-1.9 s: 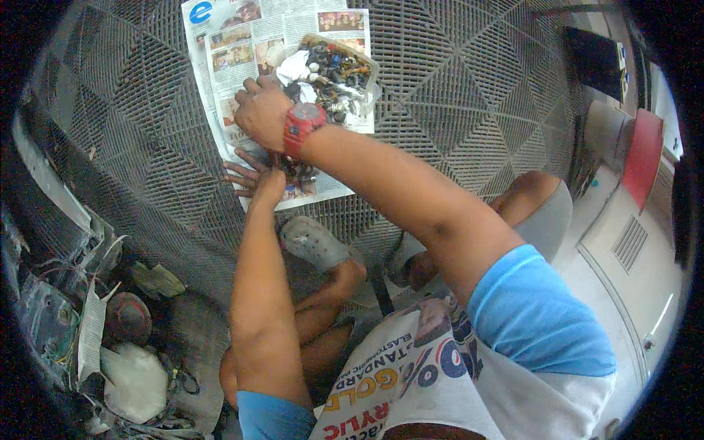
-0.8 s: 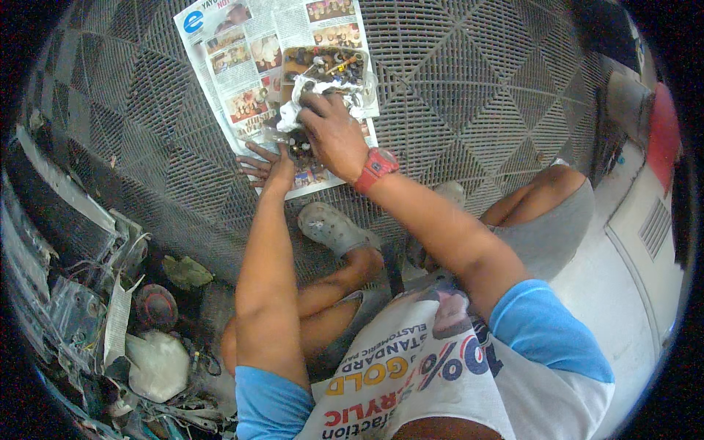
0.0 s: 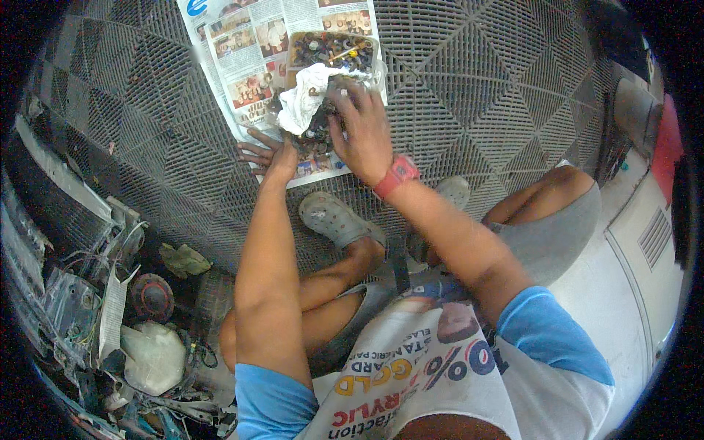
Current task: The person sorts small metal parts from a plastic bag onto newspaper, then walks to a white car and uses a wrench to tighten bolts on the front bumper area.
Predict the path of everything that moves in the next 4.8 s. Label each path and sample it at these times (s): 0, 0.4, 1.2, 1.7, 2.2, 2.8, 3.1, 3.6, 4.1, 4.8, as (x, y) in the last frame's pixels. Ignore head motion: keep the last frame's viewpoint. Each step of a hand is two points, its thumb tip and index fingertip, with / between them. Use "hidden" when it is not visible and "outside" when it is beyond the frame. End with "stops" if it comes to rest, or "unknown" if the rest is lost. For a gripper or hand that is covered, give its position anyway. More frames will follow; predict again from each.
white plastic bag of small parts: (306, 95) (315, 108) (311, 109) (289, 74) (293, 73) (298, 68) (280, 73) (283, 77) (281, 76) (281, 82)
left hand: (289, 127)/(246, 132) (313, 131)/(270, 124) (297, 129)/(251, 129) (288, 127)/(250, 133) (255, 140)/(235, 147) (249, 99)/(294, 64) (255, 99)/(261, 56) (273, 93)/(259, 62) (257, 83)/(250, 69) (271, 107)/(252, 70)
right hand: (337, 116)/(330, 96) (337, 134)/(326, 122) (329, 150)/(321, 131) (313, 26)/(312, 9) (395, 33)/(398, 27) (353, 87)/(365, 71) (367, 83)/(371, 66) (400, 88)/(404, 85) (374, 96)/(386, 88) (370, 86)/(377, 81)

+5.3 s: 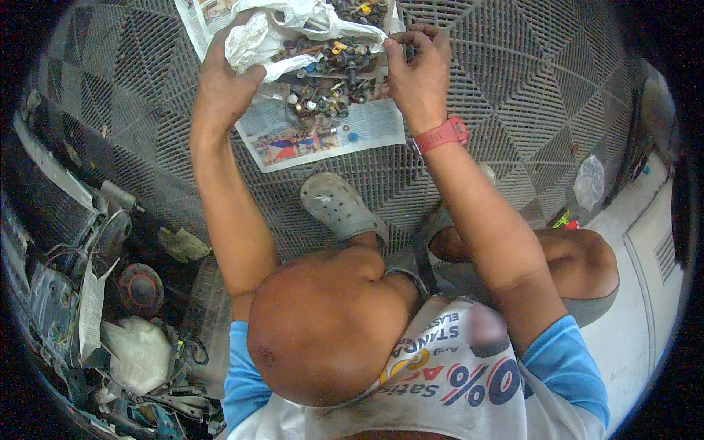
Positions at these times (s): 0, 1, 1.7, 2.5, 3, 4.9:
white plastic bag of small parts: (274, 38) (259, 46) (199, 38) (229, 14) (232, 12) (214, 29)
clear plastic compartment box of fasteners: (348, 34) (348, 34) (348, 34) (336, 36) (338, 35) (333, 30)
left hand: (258, 67)/(247, 22) (242, 76)/(223, 33) (202, 64)/(182, 45) (233, 43)/(201, 11) (237, 40)/(204, 7) (240, 66)/(249, 55)
right hand: (390, 45)/(401, 41) (397, 14)/(399, 16) outside outside outside (358, 46)/(363, 22)

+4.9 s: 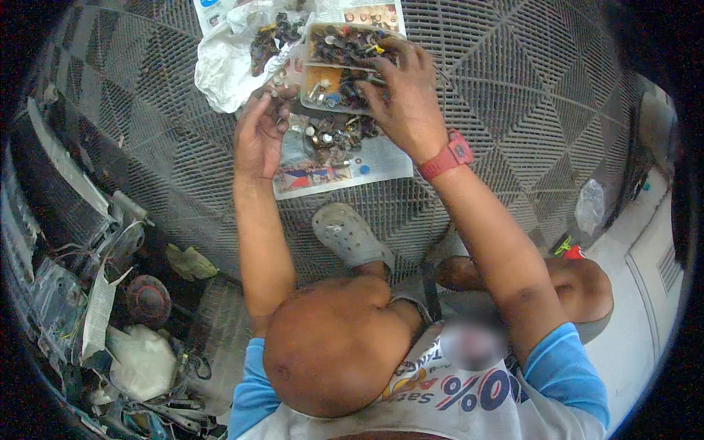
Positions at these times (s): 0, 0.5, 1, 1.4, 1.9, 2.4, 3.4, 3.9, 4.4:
right hand: (373, 85)/(378, 61) (344, 88)/(345, 55) (404, 59)/(411, 40) (401, 62)/(409, 41) (368, 85)/(368, 52) (381, 79)/(392, 41) (362, 92)/(380, 49) (358, 79)/(368, 39) (368, 60)/(371, 36)

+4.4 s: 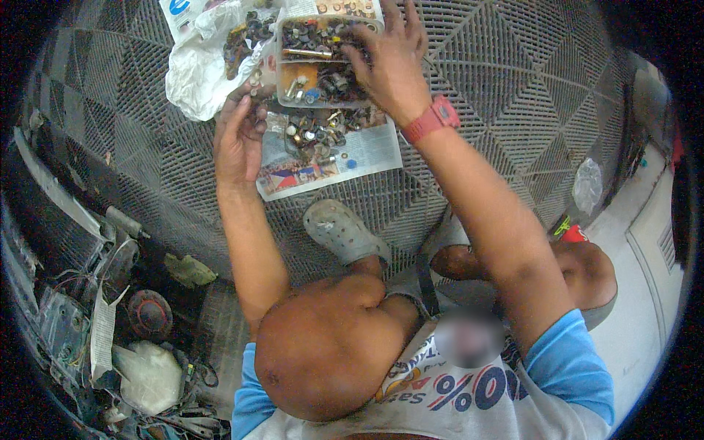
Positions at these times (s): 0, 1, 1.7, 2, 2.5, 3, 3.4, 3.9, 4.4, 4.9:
small silver bolt: hidden (356, 28) (381, 36) (412, 35) (389, 41) (391, 46) hidden hidden hidden hidden
left hand: (244, 101)/(248, 85) (243, 103)/(247, 87) (247, 98)/(251, 85) (246, 100)/(251, 85) (246, 100)/(252, 85) (224, 112)/(230, 107) (237, 117)/(241, 113) (243, 112)/(247, 108) stops
right hand: (344, 51)/(345, 25) (356, 35)/(356, 20) (387, 42)/(381, 32) (410, 42)/(410, 31) (390, 47)/(390, 42) (393, 54)/(400, 43) (335, 138)/(338, 107) (323, 137)/(342, 86) (336, 135)/(355, 89) (351, 92)/(373, 57)

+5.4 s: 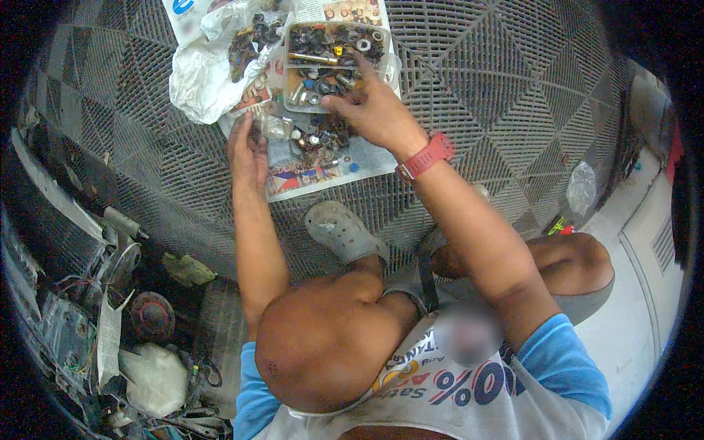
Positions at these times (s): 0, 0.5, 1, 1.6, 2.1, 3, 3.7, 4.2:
right hand: (326, 101)/(353, 51) (308, 110)/(334, 58) (380, 105)/(397, 74) (345, 140)/(353, 101) (345, 141)/(357, 99) (365, 139)/(376, 111) (313, 194)/(307, 140) (329, 188)/(328, 143)

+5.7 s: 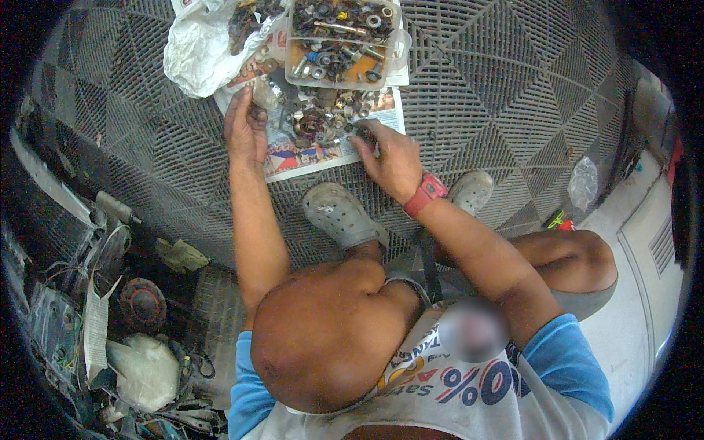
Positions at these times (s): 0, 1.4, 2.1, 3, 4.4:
right hand: (355, 139)/(361, 123) (365, 118)/(351, 113) (366, 120)/(352, 115) (347, 135)/(347, 117) (349, 141)/(349, 116)

